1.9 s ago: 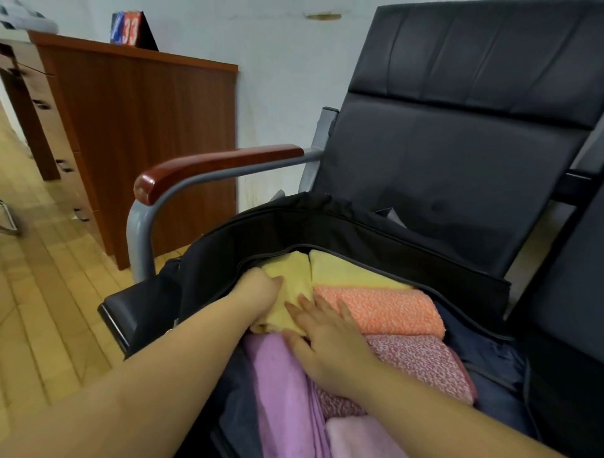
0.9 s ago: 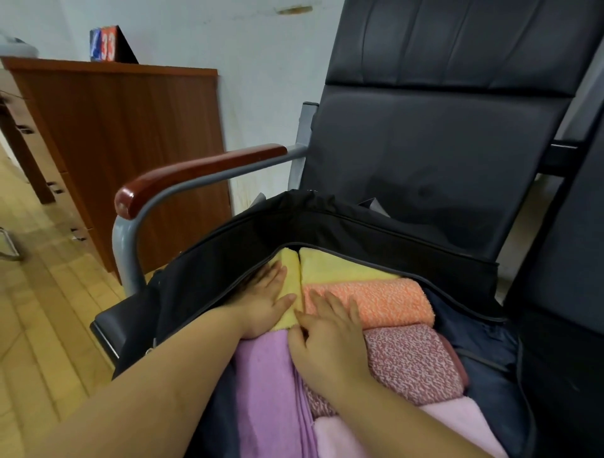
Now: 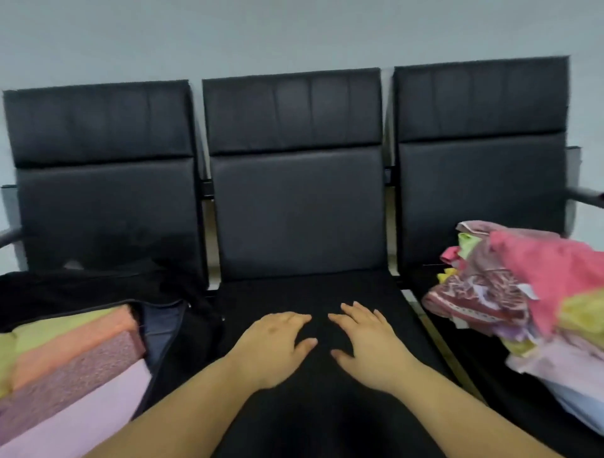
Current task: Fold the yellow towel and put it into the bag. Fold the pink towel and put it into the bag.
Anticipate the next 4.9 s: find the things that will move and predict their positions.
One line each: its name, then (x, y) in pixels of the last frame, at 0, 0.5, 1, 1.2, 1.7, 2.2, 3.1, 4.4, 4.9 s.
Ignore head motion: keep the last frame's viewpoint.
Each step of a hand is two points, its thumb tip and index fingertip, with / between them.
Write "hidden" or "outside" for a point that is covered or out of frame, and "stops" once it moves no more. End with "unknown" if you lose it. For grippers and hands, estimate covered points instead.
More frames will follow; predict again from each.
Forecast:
bright pink towel: (552, 269) (552, 269) (557, 274) (562, 274) (542, 285) (523, 302) (399, 400) outside outside
left hand: (318, 334)/(315, 304) (522, 311)/(515, 307) (535, 284)/(542, 291) (548, 273)/(523, 269) (588, 270)/(569, 286) (595, 289)/(590, 289) (334, 372)/(318, 338) (339, 427)/(317, 393) (335, 424)/(329, 442)
right hand: (328, 344)/(325, 300) (555, 308)/(555, 290) (547, 298)/(550, 307) (537, 293)/(543, 300) (590, 277)/(587, 264) (598, 276)/outside (334, 421)/(327, 404) (376, 428)/(376, 400) (363, 445)/(381, 429)

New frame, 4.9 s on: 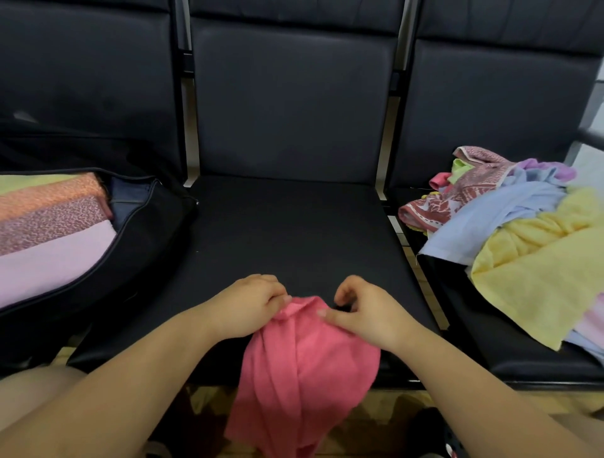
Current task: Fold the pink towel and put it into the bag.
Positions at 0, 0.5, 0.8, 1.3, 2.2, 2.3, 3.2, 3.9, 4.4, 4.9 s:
bright pink towel: (302, 373) (254, 401) (243, 373) (282, 371) (310, 338) (307, 333) (305, 266) (302, 271) (309, 309) (316, 310)
left hand: (292, 294)/(284, 309) (270, 277)/(247, 298) (195, 211)/(188, 240) (173, 240)/(174, 279) (202, 227)/(219, 224) (242, 241)/(223, 206) (277, 217)/(261, 194) (259, 203)/(254, 205) (204, 269)/(185, 254) (222, 253)/(216, 258)
right hand: (314, 310)/(334, 302) (258, 330)/(260, 331) (266, 335)/(263, 330) (394, 302)/(382, 298) (411, 232)/(411, 229) (359, 256)/(386, 221) (334, 219)/(354, 202) (344, 211)/(347, 217) (387, 274)/(405, 260) (423, 264)/(415, 251)

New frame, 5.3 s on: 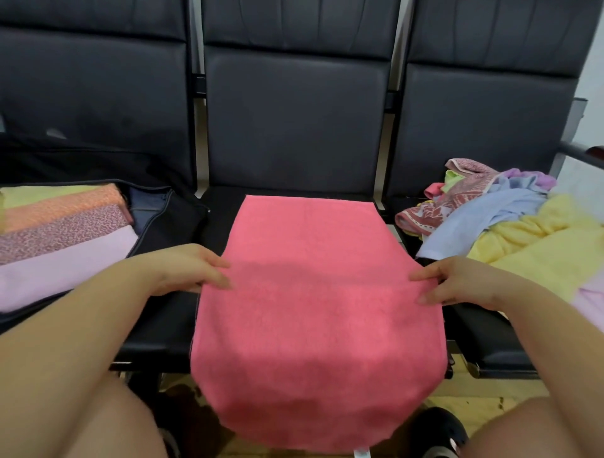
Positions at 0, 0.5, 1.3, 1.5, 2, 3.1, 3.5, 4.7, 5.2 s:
bright pink towel: (319, 316) (317, 319) (304, 302) (302, 305) (313, 302) (311, 266) (313, 267) (313, 259) (311, 260)
left hand: (236, 290)/(236, 272) (224, 247)/(208, 261) (197, 213)/(190, 231) (203, 201)/(209, 212) (278, 280)/(253, 258) (206, 302)/(191, 296) (207, 300)/(193, 306) (216, 289)/(211, 294) (208, 288)/(200, 293)
right hand: (418, 307)/(405, 282) (428, 259)/(430, 271) (418, 213)/(427, 232) (411, 204)/(408, 216) (344, 280)/(362, 252) (395, 306)/(411, 304) (407, 329)/(422, 328) (419, 305)/(416, 300) (402, 317)/(414, 317)

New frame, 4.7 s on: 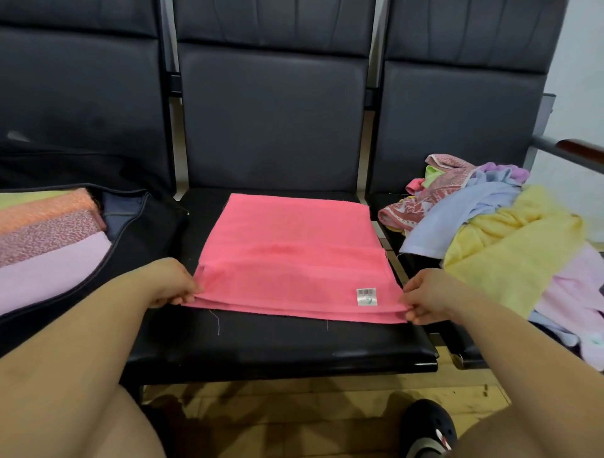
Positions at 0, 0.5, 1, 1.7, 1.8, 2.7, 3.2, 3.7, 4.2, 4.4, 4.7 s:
bright pink towel: (297, 259) (295, 260) (298, 262) (300, 201) (310, 228) (288, 283) (290, 308) (295, 318) (298, 280) (294, 277) (286, 269)
left hand: (198, 294)/(192, 300) (189, 293)/(180, 299) (187, 283)/(189, 293) outside (92, 3)/outside (181, 188)/(186, 176) (168, 228)/(187, 219) (195, 307)/(199, 305) (262, 284)/(240, 252) (256, 277)/(251, 258) (205, 320)/(205, 306)
right hand: (403, 300)/(401, 295) (388, 313)/(399, 313) (392, 320)/(398, 318) (578, 7)/outside (503, 63)/(501, 66) (388, 192)/(381, 181) (413, 235)/(397, 225) (380, 288)/(383, 280) (325, 272)/(346, 245) (317, 259)/(327, 237) (226, 305)/(228, 298)

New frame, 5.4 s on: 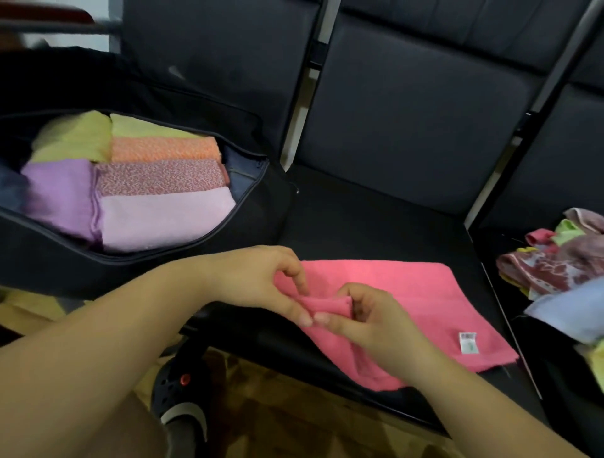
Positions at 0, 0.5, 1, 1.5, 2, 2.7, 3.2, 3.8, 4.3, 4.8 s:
bright pink towel: (396, 312) (458, 313) (458, 317) (472, 327) (465, 315) (430, 304) (450, 327) (401, 262) (299, 177) (160, 109)
left hand: (311, 329)/(308, 300) (366, 231)/(368, 224) (401, 261)/(401, 235) (417, 347)/(402, 317) (412, 298)/(389, 300) (392, 274)/(361, 270) (424, 292)/(407, 272) (404, 217)/(367, 212) (288, 182)/(286, 177) (133, 91)/(133, 101)
right hand: (308, 320)/(328, 321) (479, 304)/(470, 308) (513, 315)/(525, 308) (470, 331)/(465, 305) (468, 368)/(466, 326) (463, 299)/(471, 295) (451, 319)/(458, 268) (398, 275)/(411, 275) (320, 197)/(344, 187) (205, 116)/(216, 108)

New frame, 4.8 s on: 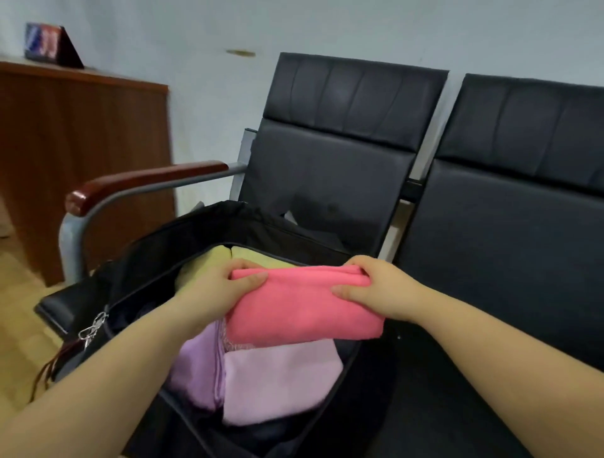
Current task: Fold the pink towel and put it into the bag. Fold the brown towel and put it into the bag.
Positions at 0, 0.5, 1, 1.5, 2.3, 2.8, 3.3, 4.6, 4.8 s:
bright pink towel: (304, 305) (276, 361) (293, 367) (287, 371) (303, 379) (374, 399) hidden hidden hidden
left hand: (275, 272)/(271, 274) (241, 334)/(239, 335) (292, 355)/(309, 327) (334, 355)/(325, 332) (289, 373)/(271, 313) outside outside outside outside
right hand: (329, 288)/(336, 275) (303, 335)/(312, 304) (335, 354)/(339, 345) (349, 359)/(343, 349) (334, 390)/(324, 322) outside outside outside outside

